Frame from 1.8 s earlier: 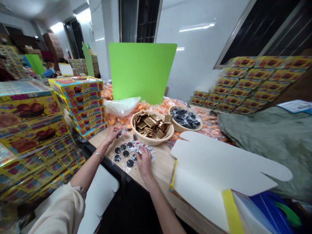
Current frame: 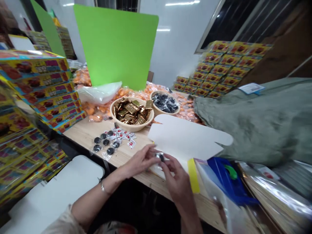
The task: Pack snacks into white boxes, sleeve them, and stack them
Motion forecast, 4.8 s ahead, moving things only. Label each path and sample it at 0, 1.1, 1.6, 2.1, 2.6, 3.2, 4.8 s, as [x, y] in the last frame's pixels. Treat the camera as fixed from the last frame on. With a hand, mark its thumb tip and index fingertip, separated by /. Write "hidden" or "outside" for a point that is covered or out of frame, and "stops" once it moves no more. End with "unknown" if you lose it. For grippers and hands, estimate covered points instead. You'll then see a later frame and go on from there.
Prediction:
white and yellow printed box: [173, 159] [173, 159] [173, 159] [173, 159] [173, 159] [173, 159] [156, 159]
wrapped wooden skewers: hidden hidden hidden outside outside [151, 167] [149, 161]
right hand: [161, 162]/[160, 155] [218, 186]/[216, 181] outside/[310, 220] outside outside [164, 168]/[158, 172] [159, 174]/[156, 176]

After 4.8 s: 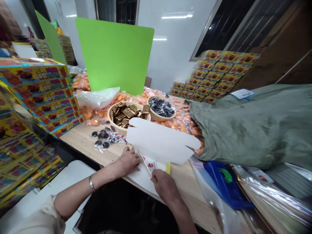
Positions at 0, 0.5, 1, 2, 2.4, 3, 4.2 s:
white and yellow printed box: [151, 162] [147, 163] [147, 163] [143, 162] [146, 162] [143, 164] [148, 164]
wrapped wooden skewers: [145, 165] [142, 166] [144, 169] [149, 173] [153, 180] [153, 180] hidden
wrapped orange toy chicken: hidden hidden hidden hidden hidden [202, 135] [180, 176]
left hand: [139, 167]/[138, 164] [121, 123]/[122, 123] [120, 114]/[119, 115] [127, 168]/[129, 158] [131, 157]/[126, 146] [129, 158]/[127, 149] [158, 175]/[165, 164]
right hand: [155, 178]/[152, 180] [150, 173]/[148, 169] [155, 179]/[152, 181] [160, 168]/[157, 164] [201, 150]/[194, 145] [196, 134]/[199, 133] [175, 177]/[177, 171]

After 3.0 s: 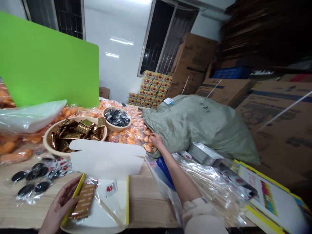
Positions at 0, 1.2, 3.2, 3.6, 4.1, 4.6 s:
white and yellow printed box: [100, 192] [106, 189] stops
wrapped orange toy chicken: [152, 138] [134, 188] [112, 200] [114, 197] stops
small wrapped orange piece: hidden hidden outside [50, 175] [41, 208] [79, 199]
small wrapped orange piece: hidden hidden hidden [46, 172] outside outside
left hand: [79, 193]/[79, 179] [112, 201]/[118, 184] outside/[8, 158] [29, 183]/[46, 172] outside [64, 186]/[70, 178]
right hand: [148, 138]/[150, 136] [129, 194]/[132, 184] [111, 198]/[108, 187] [58, 182]/[68, 156] [40, 184]/[33, 179] [88, 194]/[87, 190]

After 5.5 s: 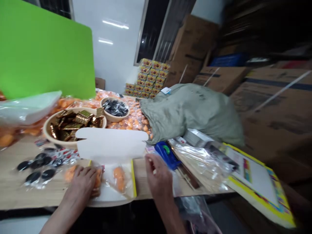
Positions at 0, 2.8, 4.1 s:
left hand: [91, 181]/[98, 174] [107, 187]/[97, 164] [91, 155]/[91, 158]

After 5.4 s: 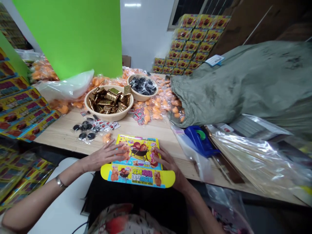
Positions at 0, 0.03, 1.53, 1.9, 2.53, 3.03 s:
white and yellow printed box: [138, 160] [139, 160] [141, 140] stops
left hand: [113, 163]/[125, 157] [113, 161]/[125, 157] [111, 131]/[116, 133] [121, 133]/[124, 128] [120, 135]/[122, 130] [125, 131]/[127, 129]
right hand: [157, 170]/[154, 157] [157, 170]/[153, 158] [161, 141]/[162, 135] [161, 140]/[162, 134] [161, 134]/[163, 128] [159, 133]/[159, 129]

